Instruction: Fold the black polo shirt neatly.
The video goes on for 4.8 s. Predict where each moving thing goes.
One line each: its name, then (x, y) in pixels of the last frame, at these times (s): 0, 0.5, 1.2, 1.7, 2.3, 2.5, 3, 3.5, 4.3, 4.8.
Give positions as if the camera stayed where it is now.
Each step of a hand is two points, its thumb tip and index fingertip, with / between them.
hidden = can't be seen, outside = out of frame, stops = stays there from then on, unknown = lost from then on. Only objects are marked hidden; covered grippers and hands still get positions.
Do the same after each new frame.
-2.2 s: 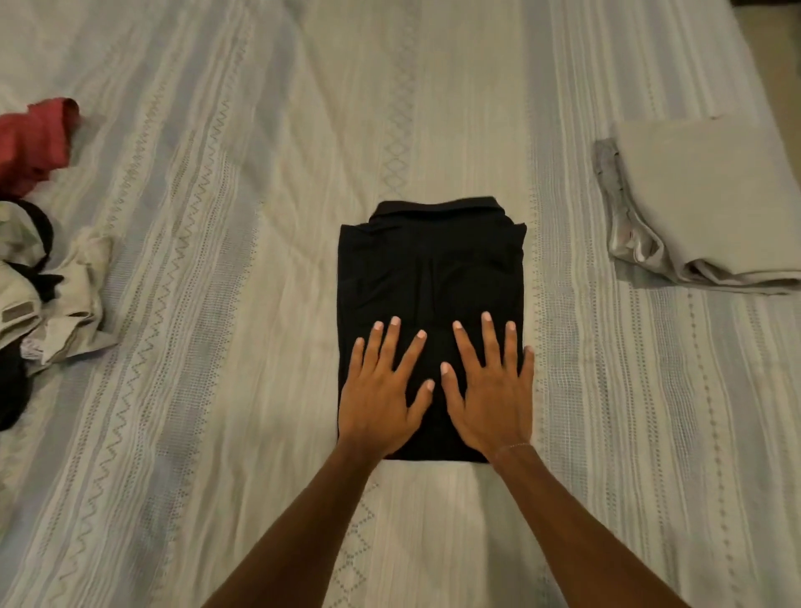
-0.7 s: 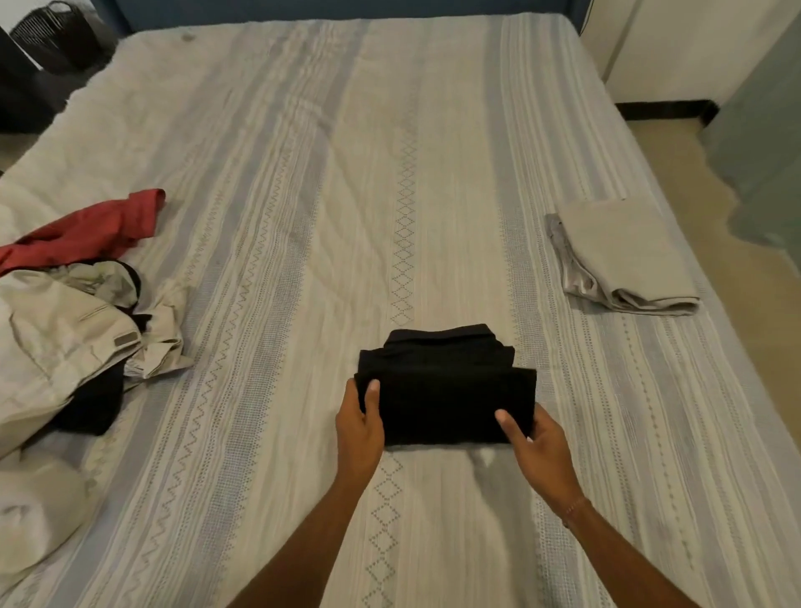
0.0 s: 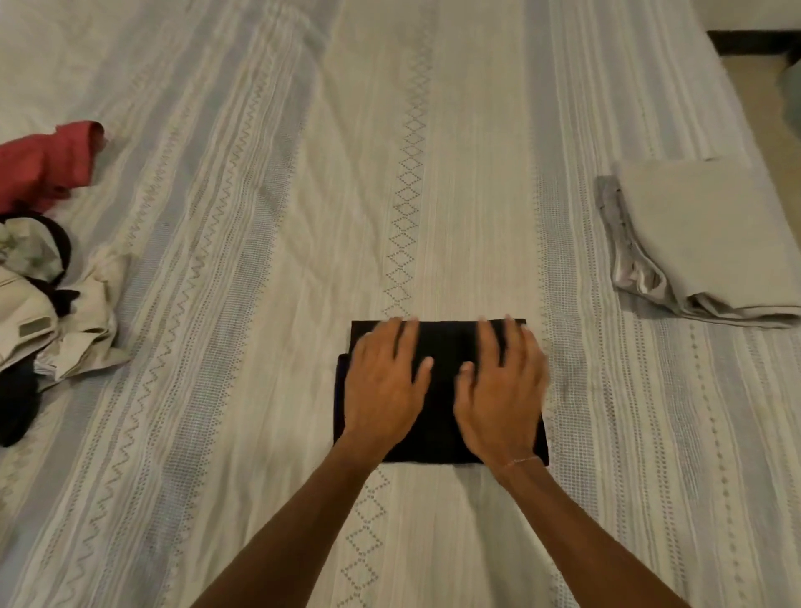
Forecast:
black polo shirt: (442, 391) (439, 396) (448, 396) (425, 368) (449, 449) (449, 447) (452, 430) (453, 435) (707, 392) (724, 401)
left hand: (424, 355)/(407, 320) (426, 372)/(401, 327) (381, 368)/(374, 371) (315, 347)/(349, 378) (357, 397)/(352, 421) (351, 387)/(354, 404) (350, 373)/(354, 388) (375, 383)/(383, 394) (645, 350)/(626, 362) (694, 356)/(642, 336)
right hand: (471, 363)/(487, 323) (439, 371)/(475, 330) (341, 398)/(390, 369) (439, 349)/(429, 335) (541, 426)/(545, 426) (555, 411)/(551, 412) (545, 388)/(544, 389) (535, 416)/(536, 409) outside outside

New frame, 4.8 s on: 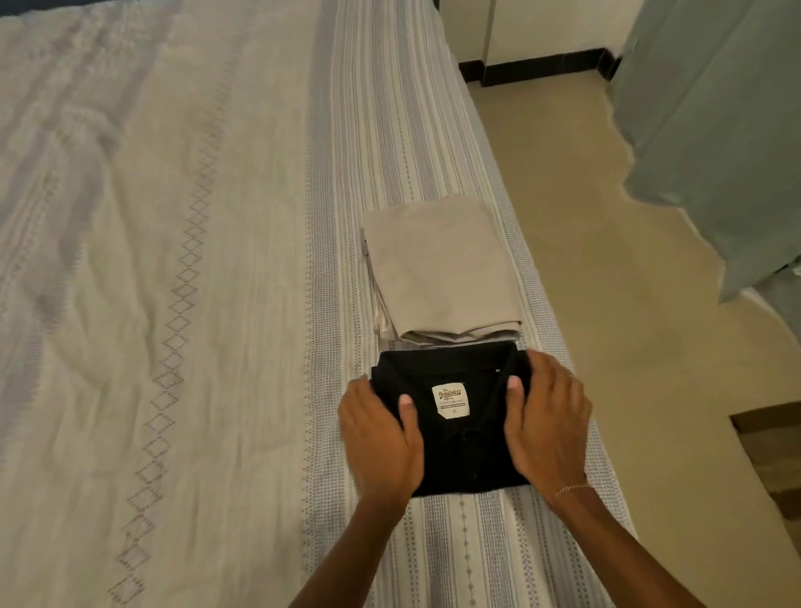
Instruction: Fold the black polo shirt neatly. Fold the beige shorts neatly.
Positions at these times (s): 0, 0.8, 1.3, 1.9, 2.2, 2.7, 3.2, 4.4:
black polo shirt: (461, 422) (471, 383) stops
left hand: (401, 394)/(372, 380) (313, 471)/(284, 389) outside outside unknown
right hand: (517, 379)/(531, 356) (360, 450)/(375, 369) outside outside outside outside outside unknown

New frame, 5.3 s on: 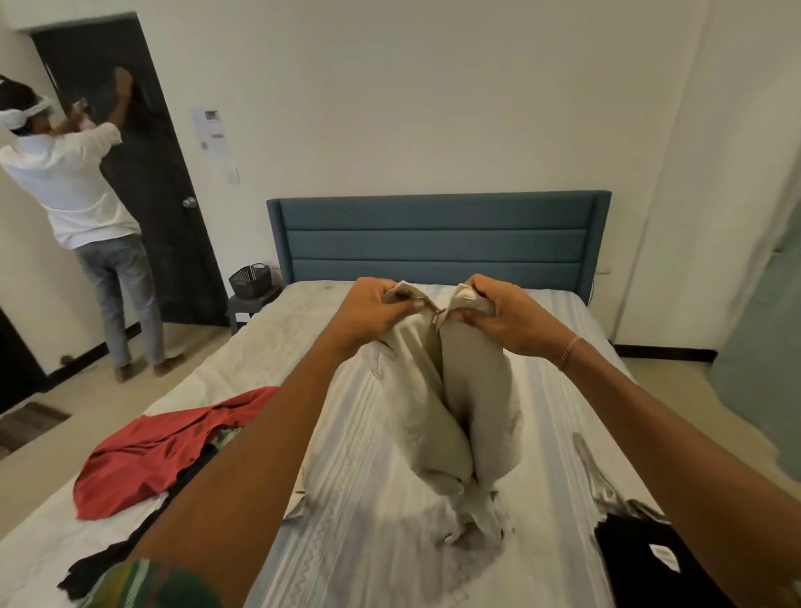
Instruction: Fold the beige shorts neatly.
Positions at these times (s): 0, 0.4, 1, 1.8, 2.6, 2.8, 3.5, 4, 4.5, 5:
beige trousers with a brown button: (448, 401) (453, 419) (453, 403) (534, 430) (520, 436) (512, 435) (511, 436) (515, 440) (517, 442) (520, 437)
left hand: (422, 302)/(415, 309) (421, 252)/(418, 276) (463, 245)/(461, 270) (551, 294)/(544, 295) (529, 289)/(533, 292) (526, 293)/(533, 297) (524, 286)/(528, 297) (519, 300)/(522, 301) (501, 324)/(501, 321) (460, 355)/(449, 363)
right hand: (454, 309)/(458, 301) (503, 271)/(490, 264) (468, 272)/(467, 263) (565, 294)/(556, 279) (549, 303)/(541, 293) (549, 305)/(541, 293) (533, 301)/(529, 308) (526, 306)/(524, 321) (540, 327)/(558, 344) (578, 333)/(618, 334)

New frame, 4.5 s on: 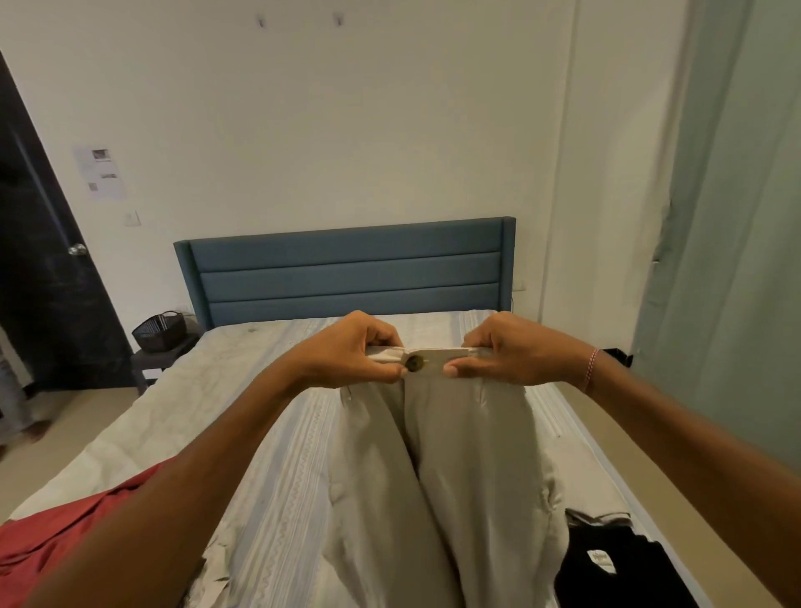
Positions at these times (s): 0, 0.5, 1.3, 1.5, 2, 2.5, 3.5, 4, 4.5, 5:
beige trousers with a brown button: (444, 483) (449, 475) (433, 433) (432, 431) (424, 430) (409, 434) (466, 449) (419, 435) (441, 442) (429, 431)
left hand: (408, 367)/(408, 363) (370, 405)/(362, 413) (329, 302)/(307, 315) (339, 295)/(316, 293) (351, 256)/(338, 268) (361, 253)/(343, 265) (441, 358)/(423, 333) (373, 303)/(372, 309) (414, 317)/(401, 274) (444, 263)/(415, 272)
right hand: (444, 366)/(464, 381) (482, 367)/(519, 362) (510, 307)/(514, 307) (504, 302)/(519, 303) (486, 324)/(498, 316) (406, 330)/(421, 328) (453, 279)/(461, 279) (461, 319)/(455, 294) (425, 294)/(449, 286) (493, 258)/(489, 298)

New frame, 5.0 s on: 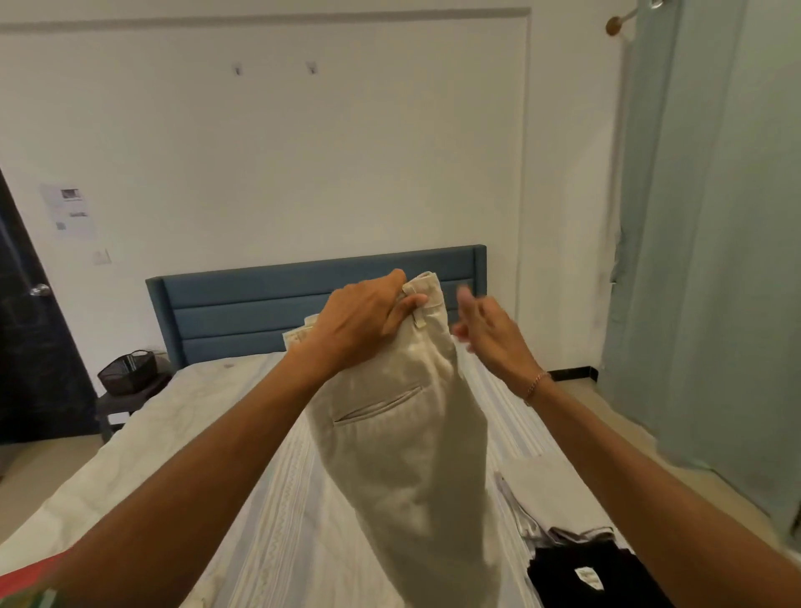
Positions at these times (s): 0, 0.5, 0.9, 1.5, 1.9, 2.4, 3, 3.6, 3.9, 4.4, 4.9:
beige trousers with a brown button: (413, 451) (349, 417) (310, 468) (663, 598) outside outside outside outside outside outside outside
left hand: (420, 294)/(394, 303) (364, 212)/(326, 221) (306, 111)/(242, 127) (471, 48)/(353, 137) (284, 520)/(265, 534) outside outside outside outside outside outside
right hand: (463, 287)/(462, 324) (481, 349)/(421, 353) (459, 334)/(403, 341) outside/(789, 374) (475, 543)/(490, 554) outside outside outside outside outside outside

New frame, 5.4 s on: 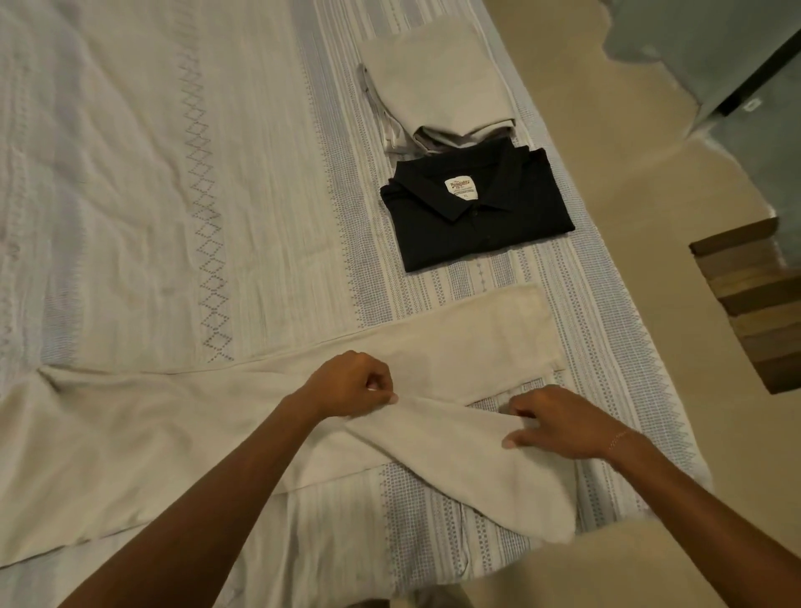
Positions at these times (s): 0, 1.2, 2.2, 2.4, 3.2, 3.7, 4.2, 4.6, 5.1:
beige trousers with a brown button: (269, 439) (278, 419) (169, 450) (187, 443) (187, 435) (246, 416) (222, 422) (201, 431) (218, 424)
left hand: (397, 397)/(387, 397) (443, 384)/(413, 331) (322, 327)/(348, 339) (290, 356)/(298, 356) (330, 396)/(304, 355) (407, 380)/(378, 324) (386, 306)/(410, 312) (239, 366)/(259, 357) (291, 399)/(266, 360)
right hand: (502, 445)/(503, 430) (520, 312)/(536, 338) (299, 396)/(319, 366) (315, 395)/(334, 367) (406, 343)/(425, 352) (480, 309)/(484, 329) (410, 307)/(405, 302) (283, 406)/(294, 379) (319, 386)/(339, 336)

